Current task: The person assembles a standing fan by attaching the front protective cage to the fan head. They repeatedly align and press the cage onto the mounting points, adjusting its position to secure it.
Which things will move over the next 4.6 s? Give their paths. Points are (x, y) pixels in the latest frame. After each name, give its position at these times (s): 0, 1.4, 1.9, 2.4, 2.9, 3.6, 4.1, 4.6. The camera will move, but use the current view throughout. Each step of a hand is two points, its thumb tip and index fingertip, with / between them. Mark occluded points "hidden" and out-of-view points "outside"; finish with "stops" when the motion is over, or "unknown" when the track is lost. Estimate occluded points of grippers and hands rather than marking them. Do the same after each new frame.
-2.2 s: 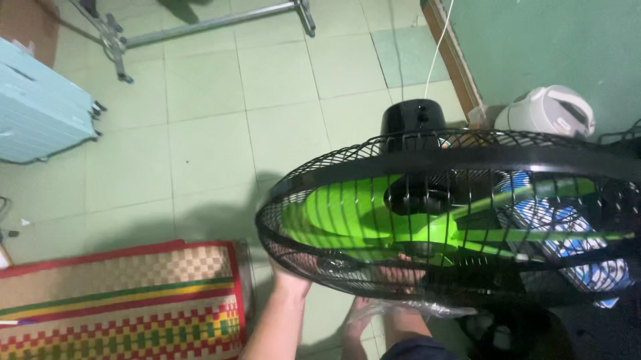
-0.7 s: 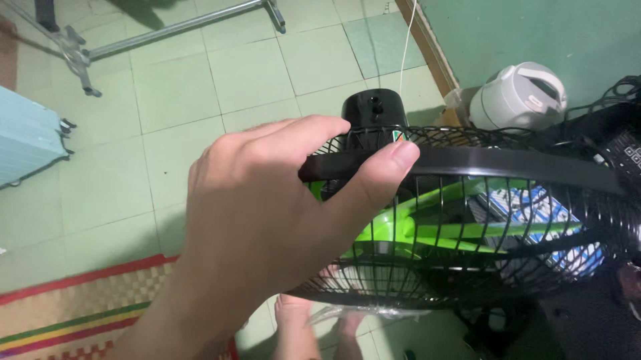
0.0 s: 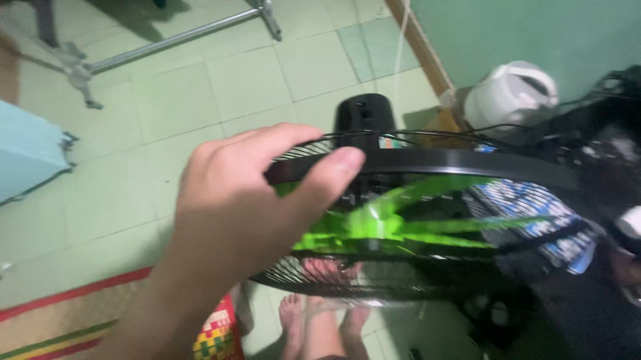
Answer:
black standing fan with green blades and wire cage: (386, 220) (420, 241) (425, 244) (418, 248) (405, 245) (401, 234) (429, 253) (431, 257)
left hand: (351, 164)/(316, 138) (439, 172)/(389, 142) (421, 159)/(378, 138) (392, 169)/(365, 153) (589, 200)/(493, 163) (591, 204)/(477, 180) (603, 200)/(505, 168) (583, 197)/(463, 165)
right hand: (387, 250)/(358, 241) (553, 177)/(530, 166) (540, 156)/(512, 146) (505, 158)/(481, 139) (528, 185)/(504, 167) (511, 192)/(481, 183) (534, 181)/(506, 156) (533, 173)/(500, 157)

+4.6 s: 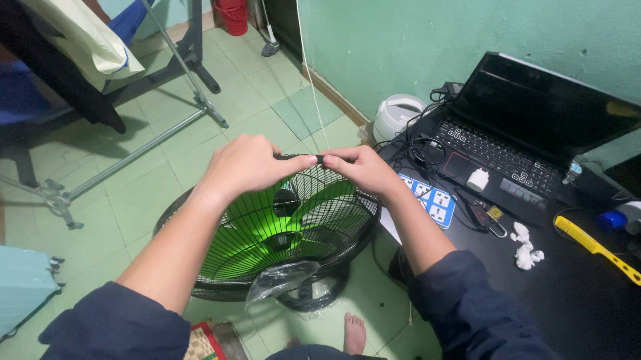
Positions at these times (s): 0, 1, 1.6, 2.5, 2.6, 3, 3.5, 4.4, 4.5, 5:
black standing fan with green blades and wire cage: (276, 230) (274, 228) (265, 233) (263, 230) (263, 230) (265, 228) (278, 224) (283, 217) (283, 219) (277, 221)
left hand: (313, 164)/(273, 169) (244, 177)/(240, 167) (226, 180)/(222, 177) (182, 192)/(201, 199) (175, 187)/(200, 202) (177, 186)/(197, 193) (193, 213)/(210, 214) (182, 235)/(215, 232) (184, 240)/(214, 232) (206, 264)/(224, 253)
right hand: (326, 161)/(319, 159) (308, 161)/(305, 152) (264, 167)/(275, 158) (186, 206)/(228, 174) (183, 210)/(228, 179) (182, 202)/(227, 181) (188, 212)/(232, 187) (174, 245)/(202, 207) (175, 254)/(201, 217) (181, 263)/(200, 236)

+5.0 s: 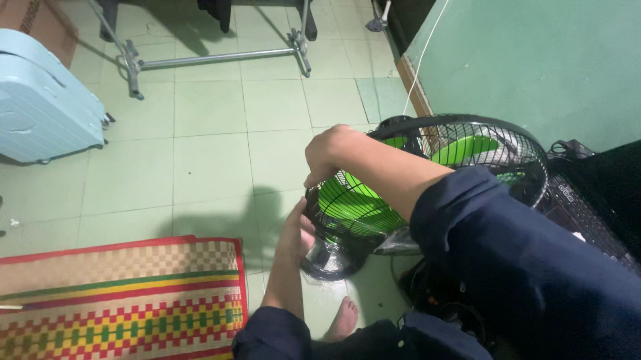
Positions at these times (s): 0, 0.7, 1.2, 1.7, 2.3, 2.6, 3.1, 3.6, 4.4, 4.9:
black standing fan with green blades and wire cage: (401, 195) (428, 196) (432, 201) (416, 201) (398, 195) (396, 194) (403, 194) stops
left hand: (304, 198)/(317, 196) (384, 130)/(367, 117) (441, 137)/(407, 126) (523, 178)/(469, 148) (507, 162)/(458, 149) (507, 161)/(460, 146) (507, 158)/(461, 143) (512, 159)/(463, 140) (516, 154)/(469, 141) (517, 157)/(469, 143)
right hand: (310, 189)/(327, 172) (526, 149)/(536, 129) (532, 160)/(515, 156) (521, 200)/(494, 203) (475, 235)/(447, 219) (465, 246)/(441, 224) (445, 244)/(425, 227) (444, 243)/(423, 227) (438, 246)/(418, 223) (447, 236)/(430, 218)

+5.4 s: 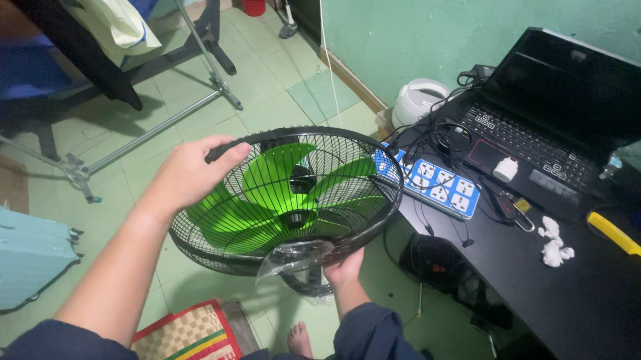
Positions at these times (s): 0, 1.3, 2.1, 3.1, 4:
black standing fan with green blades and wire cage: (290, 203) (290, 207) (292, 215) (280, 221) (280, 223)
left hand: (252, 151)/(244, 144) (168, 174)/(188, 187) (238, 160)/(238, 147) (220, 174)/(224, 160) (199, 187)/(208, 173)
right hand: (362, 232)/(339, 221) (367, 131)/(368, 137) (319, 140)/(314, 127) (252, 167)/(257, 147) (222, 176)/(225, 158)

